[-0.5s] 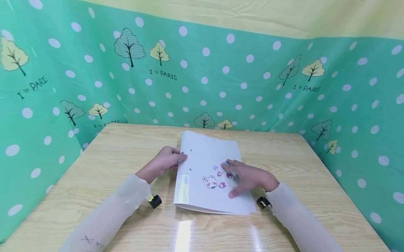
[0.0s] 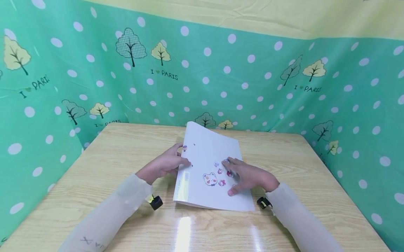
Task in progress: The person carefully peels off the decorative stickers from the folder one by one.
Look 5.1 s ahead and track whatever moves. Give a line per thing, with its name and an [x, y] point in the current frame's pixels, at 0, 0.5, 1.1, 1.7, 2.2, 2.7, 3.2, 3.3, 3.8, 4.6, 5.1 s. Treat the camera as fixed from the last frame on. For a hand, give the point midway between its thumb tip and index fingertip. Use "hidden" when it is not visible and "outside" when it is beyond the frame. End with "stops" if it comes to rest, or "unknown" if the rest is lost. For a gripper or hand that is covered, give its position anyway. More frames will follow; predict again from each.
right hand: [223, 179] [225, 176] [230, 167] [231, 172] [231, 175] [231, 175] [231, 170] [232, 169] [241, 161] [250, 171] [245, 168]

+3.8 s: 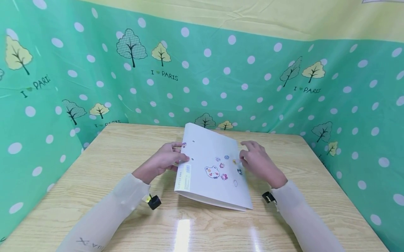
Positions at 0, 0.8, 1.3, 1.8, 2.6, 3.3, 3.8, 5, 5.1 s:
right hand: [240, 162] [250, 171] [245, 168] [236, 173] stops

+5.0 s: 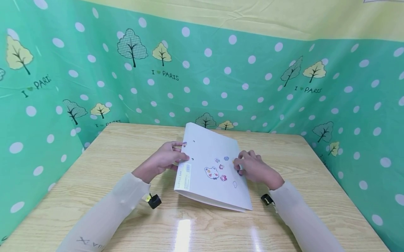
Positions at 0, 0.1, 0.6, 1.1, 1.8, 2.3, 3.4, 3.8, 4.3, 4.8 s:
right hand: [237, 174] [238, 174] [238, 173] [248, 170] [248, 169] [231, 170] [221, 181] [220, 182] [220, 180] [222, 179]

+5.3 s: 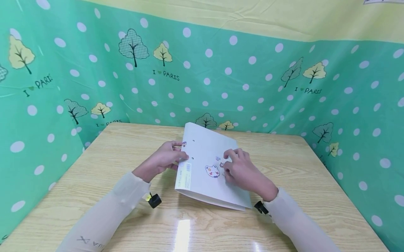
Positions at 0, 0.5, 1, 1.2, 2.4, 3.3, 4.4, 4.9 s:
right hand: [225, 174] [239, 163] [257, 162] [256, 165] [237, 165] [230, 164] [231, 164] [242, 160]

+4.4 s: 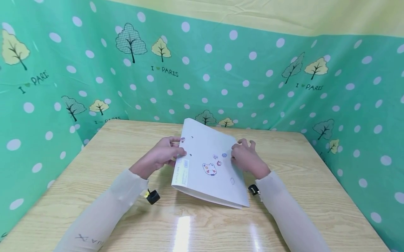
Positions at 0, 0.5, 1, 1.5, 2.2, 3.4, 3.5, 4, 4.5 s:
right hand: [231, 161] [242, 158] [243, 162] [241, 154] [222, 157] [220, 159] [220, 159] [222, 155] [225, 156]

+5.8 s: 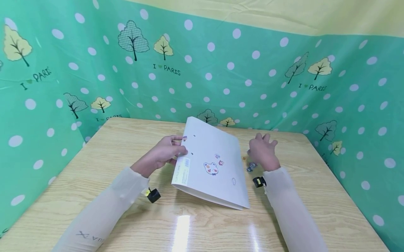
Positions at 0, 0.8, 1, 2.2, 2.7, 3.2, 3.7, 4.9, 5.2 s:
right hand: [249, 154] [245, 159] [247, 160] [221, 163] [219, 165] [219, 165] [222, 165] [224, 166] [226, 165]

